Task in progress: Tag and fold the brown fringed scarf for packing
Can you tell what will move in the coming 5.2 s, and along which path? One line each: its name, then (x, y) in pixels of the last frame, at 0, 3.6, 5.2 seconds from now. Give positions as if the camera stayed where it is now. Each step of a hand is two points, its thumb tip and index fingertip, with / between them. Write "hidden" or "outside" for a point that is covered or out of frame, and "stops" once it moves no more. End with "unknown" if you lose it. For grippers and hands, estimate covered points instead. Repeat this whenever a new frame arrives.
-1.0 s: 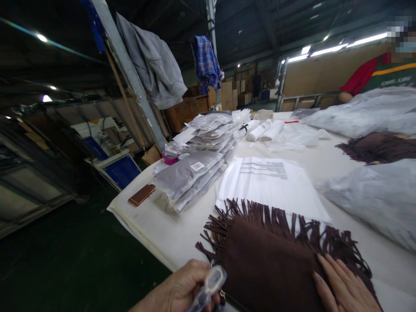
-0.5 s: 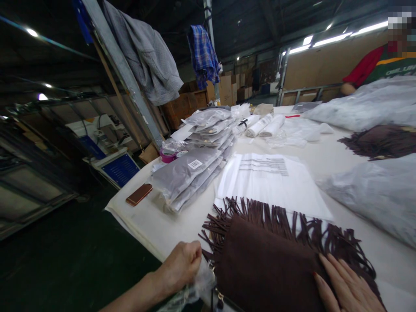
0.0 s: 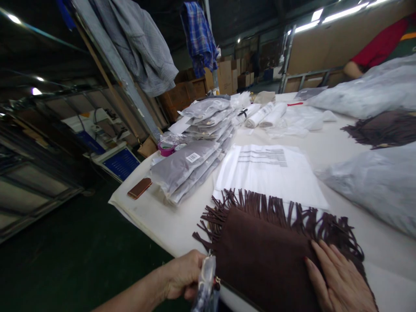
brown fringed scarf: (273, 256) (284, 249) (284, 237)
brown cardboard hang tag: hidden (263, 254) (254, 254)
left hand: (213, 288)/(213, 287) (275, 291)/(251, 221) (245, 199)/(252, 211)
right hand: (322, 278)/(304, 259) (310, 267)/(306, 242) (357, 241)/(338, 239)

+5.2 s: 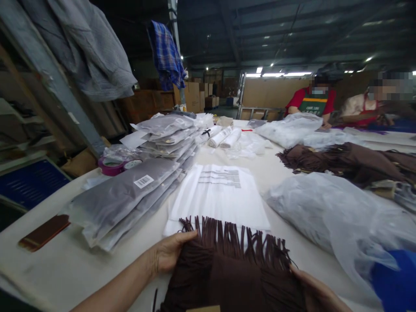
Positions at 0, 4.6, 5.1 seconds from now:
brown fringed scarf: (235, 276) (233, 310) (233, 310)
brown cardboard hang tag: (203, 309) hidden outside
left hand: (199, 233)/(207, 246) outside (202, 298)/(209, 281)

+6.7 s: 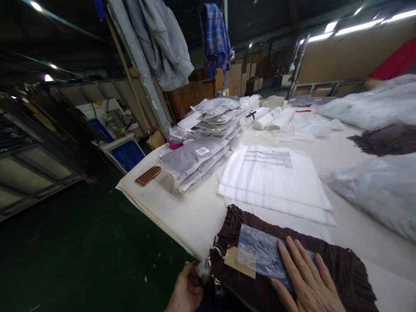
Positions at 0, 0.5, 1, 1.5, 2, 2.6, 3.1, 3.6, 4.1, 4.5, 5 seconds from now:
plastic-wrapped strap: (203, 270) (247, 253) (275, 263) (280, 256) stops
white printed poly bag: (270, 176) (270, 176) (270, 176) (270, 176) (266, 168) stops
left hand: (194, 264)/(196, 267) (232, 257)/(233, 258) (272, 272)/(269, 273) (252, 188)/(256, 185) (256, 189)/(258, 184) (273, 197)/(268, 188) (286, 195)/(282, 190) (282, 190)/(283, 191) (275, 191)/(281, 186) (272, 184)/(279, 185) (274, 185)/(278, 183)
right hand: (277, 282)/(277, 248) (273, 278)/(283, 245) (289, 285)/(294, 254) (303, 204)/(295, 198) (290, 187)/(287, 191) (284, 187)/(288, 189) (285, 188)/(288, 190) (285, 187)/(288, 189) (285, 187)/(287, 189) (288, 187)/(288, 189) (287, 198)/(287, 189)

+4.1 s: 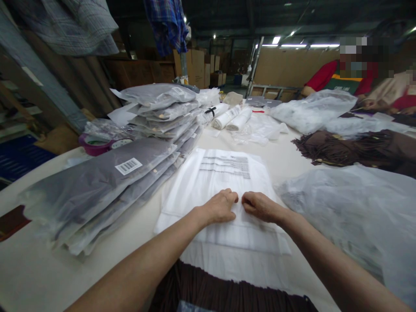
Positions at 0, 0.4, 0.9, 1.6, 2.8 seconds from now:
white printed poly bag: (223, 182) (224, 181) (224, 181) (224, 181) (227, 197)
left hand: (231, 214)/(237, 205) (227, 204)/(234, 204) (230, 204)/(234, 201) (232, 204)/(234, 201) (182, 211)/(187, 219)
right hand: (241, 206)/(244, 208) (245, 205)/(244, 208) (242, 225)/(243, 210) (250, 211)/(244, 212) (300, 244)/(295, 246)

